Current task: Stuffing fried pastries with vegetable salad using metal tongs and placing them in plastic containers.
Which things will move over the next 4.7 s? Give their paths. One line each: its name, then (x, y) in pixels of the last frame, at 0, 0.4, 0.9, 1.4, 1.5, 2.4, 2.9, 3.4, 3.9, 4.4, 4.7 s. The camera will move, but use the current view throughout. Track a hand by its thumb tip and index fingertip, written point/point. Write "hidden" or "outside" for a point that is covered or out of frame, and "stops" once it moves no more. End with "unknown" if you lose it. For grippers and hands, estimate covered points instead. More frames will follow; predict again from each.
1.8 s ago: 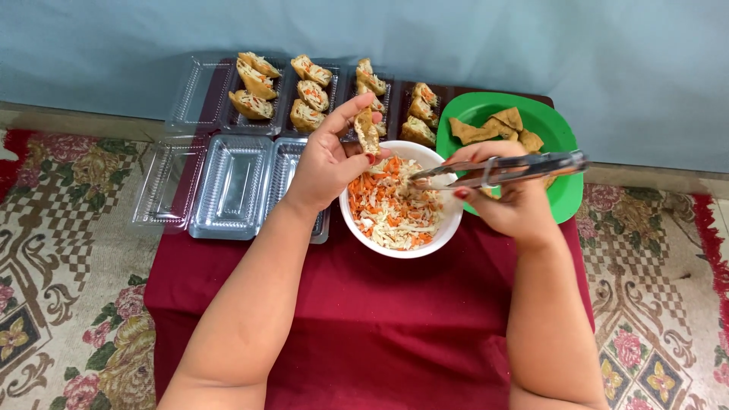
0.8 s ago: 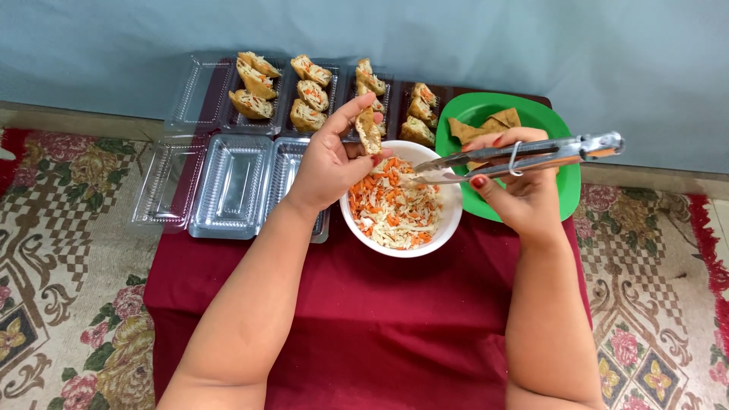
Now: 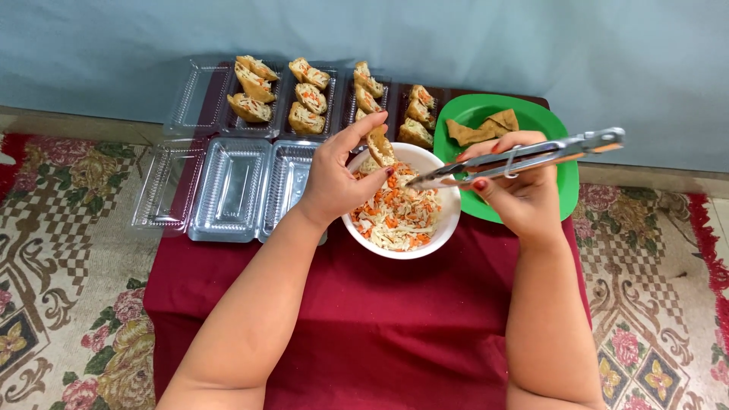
metal tongs: (513, 161) (528, 158) (498, 183) (502, 189) (501, 188) (491, 185) (500, 189) (541, 161) (511, 159) (547, 163) (498, 187)
fried pastry pocket: (379, 146) (388, 154) (388, 157) (389, 158) (388, 159) (389, 162) (390, 162) (388, 156) stops
left hand: (388, 170)/(383, 112) (400, 181)/(396, 126) (397, 181)/(402, 130) (399, 183)/(402, 130) (399, 183)/(402, 130) (396, 184)/(408, 135) (398, 185)/(406, 133) (394, 180)/(399, 127) (395, 181)/(397, 126) (391, 182)/(395, 130) (399, 179)/(395, 130)
right hand: (478, 177)/(504, 149) (498, 167)/(534, 147) (448, 185)/(494, 166) (455, 190)/(501, 170) (453, 188)/(499, 170) (435, 181)/(485, 171) (444, 187)/(495, 176) (493, 177)/(541, 152) (477, 175)/(501, 147) (498, 177)/(554, 146) (447, 186)/(503, 171)

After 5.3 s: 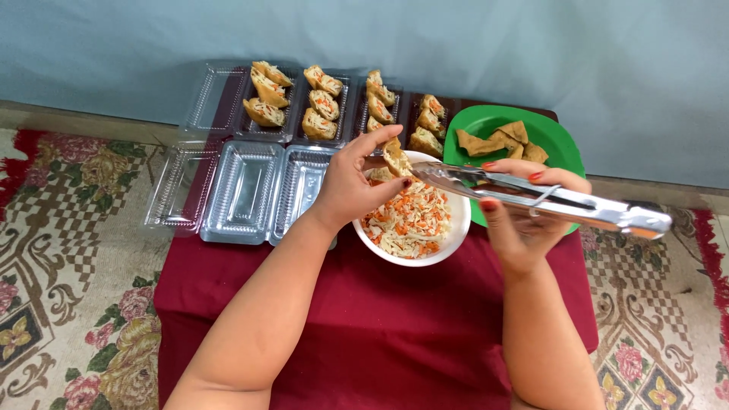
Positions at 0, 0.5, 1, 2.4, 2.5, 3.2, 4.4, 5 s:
metal tongs: (535, 197) (497, 188) (483, 192) (481, 209) (505, 205) (505, 173) (488, 177) (519, 180)
fried pastry pocket: (395, 157) (384, 140) (385, 140) (397, 159) (397, 160) (383, 140) (386, 148) (385, 150)
left hand: (410, 184)/(401, 128) (397, 164)/(378, 110) (401, 165)/(380, 110) (403, 179)/(410, 134) (405, 180)/(409, 134) (389, 166)/(380, 111) (397, 174)/(385, 120) (398, 175)/(387, 122)
right hand: (477, 197)/(537, 184) (460, 199)/(494, 173) (444, 199)/(477, 179) (433, 202)/(476, 195) (452, 198)/(502, 190) (466, 183)/(499, 158) (450, 183)/(482, 162) (476, 182)/(514, 165)

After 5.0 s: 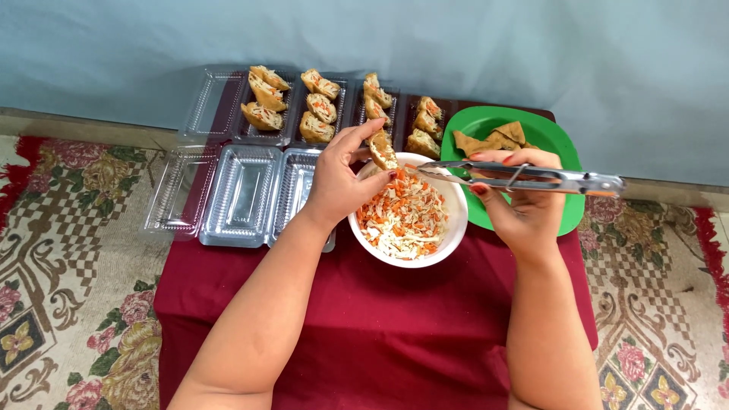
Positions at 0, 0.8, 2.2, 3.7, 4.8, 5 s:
metal tongs: (517, 178) (494, 180) (511, 180) (532, 184) (489, 181) (482, 183)
fried pastry pocket: (382, 150) (383, 149) (394, 165) (395, 167) (383, 152) (383, 152)
left hand: (396, 175)/(383, 122) (396, 174)/(384, 122) (412, 189)/(400, 136) (409, 191)/(403, 137) (401, 180)/(386, 127) (400, 181)/(387, 127)
right hand: (474, 181)/(511, 163) (456, 190)/(483, 167) (471, 181)/(521, 165) (486, 181)/(541, 168) (452, 194)/(483, 168) (446, 195)/(473, 173)

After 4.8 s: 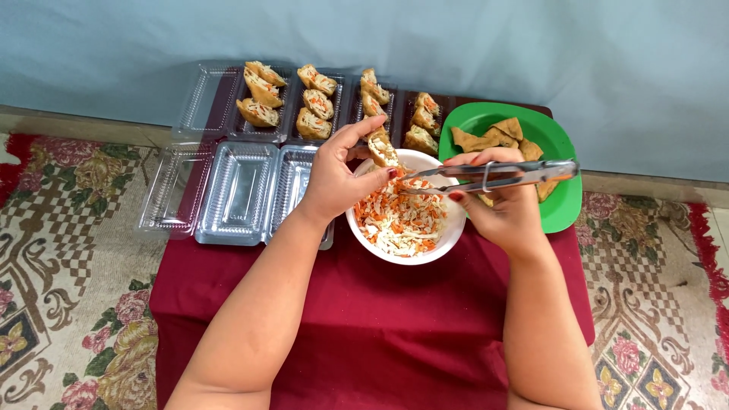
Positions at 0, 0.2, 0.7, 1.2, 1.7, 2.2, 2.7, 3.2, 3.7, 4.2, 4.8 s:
metal tongs: (489, 177) (482, 179) (528, 186) (493, 187) (537, 177) (511, 187) (481, 197) (488, 194) (501, 190) (509, 192) (555, 171)
fried pastry pocket: (382, 147) (381, 147) (388, 157) (386, 153) (388, 157) (393, 163) (391, 165) (394, 167) (395, 168) (393, 167) (383, 153)
left hand: (399, 175)/(385, 122) (399, 176)/(386, 122) (402, 183)/(395, 128) (396, 178)/(391, 127) (401, 183)/(395, 130) (405, 188)/(398, 136) (408, 191)/(400, 139) (406, 192)/(403, 140) (406, 192)/(403, 140) (406, 192)/(403, 138) (388, 179)/(389, 123)
right hand: (451, 189)/(482, 163) (445, 190)/(473, 168) (482, 193)/(531, 172) (456, 202)/(482, 173) (489, 186)/(534, 168) (464, 189)/(515, 171) (434, 195)/(478, 183) (439, 191)/(485, 179) (453, 189)/(500, 178) (463, 185)/(511, 175) (509, 175)/(568, 157)

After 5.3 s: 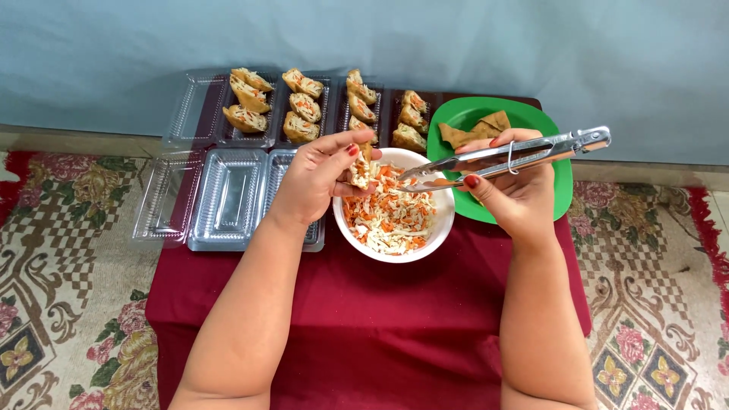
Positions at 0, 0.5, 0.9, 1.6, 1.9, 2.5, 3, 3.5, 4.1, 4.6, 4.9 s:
metal tongs: (507, 158) (506, 159) (502, 162) (486, 180) (493, 181) (486, 184) (514, 174) (500, 177) (542, 160) (500, 164) (473, 186)
fried pastry pocket: (362, 167) (362, 165) (360, 168) (363, 144) (363, 145) (368, 151) (375, 162) (378, 163) (376, 161) stops
left hand: (354, 153)/(367, 132) (359, 163)/(368, 132) (359, 168)/(369, 135) (375, 177)/(363, 112) (375, 173)/(360, 114) (374, 181)/(369, 124) (384, 188)/(381, 135) (391, 186)/(381, 134) (382, 179)/(375, 168) (385, 177)/(372, 164) (386, 174)/(370, 153)
right hand: (471, 173)/(503, 145) (471, 176)/(501, 146) (467, 181)/(496, 149) (450, 196)/(471, 171) (458, 198)/(480, 170) (448, 198)/(469, 178) (473, 183)/(514, 163) (456, 184)/(499, 164) (500, 171)/(552, 142) (464, 183)/(490, 153) (438, 200)/(455, 174)

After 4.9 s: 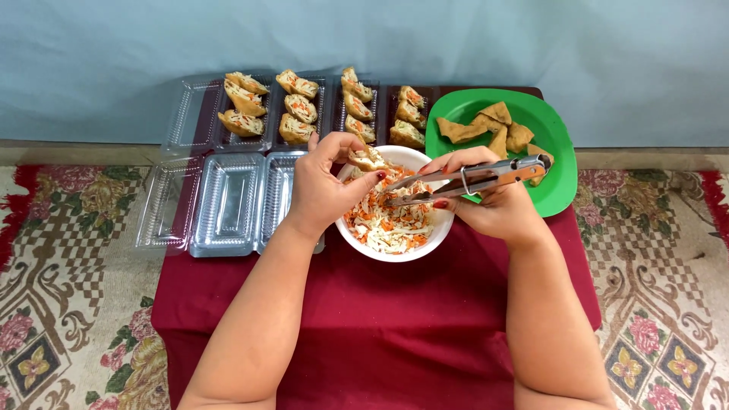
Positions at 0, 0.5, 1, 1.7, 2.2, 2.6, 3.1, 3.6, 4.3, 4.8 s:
metal tongs: (467, 182) (514, 163) (503, 165) (503, 165) (531, 152) (537, 151) (533, 152) (487, 167) (497, 166) (470, 175)
left hand: (380, 174)/(362, 154) (380, 178)/(366, 151) (387, 180)/(370, 156) (385, 181)/(377, 157) (381, 181)/(376, 172) (378, 181)/(366, 166) (379, 182)/(377, 173) (383, 179)/(377, 165) (385, 177)/(373, 150) (381, 178)/(366, 142)
right hand: (432, 198)/(449, 171) (471, 181)/(507, 157) (464, 176)/(505, 149) (465, 176)/(506, 151) (490, 167)/(539, 137) (494, 165)/(543, 135) (490, 167)/(537, 135) (450, 176)/(474, 153) (463, 186)/(484, 157) (430, 192)/(447, 171)

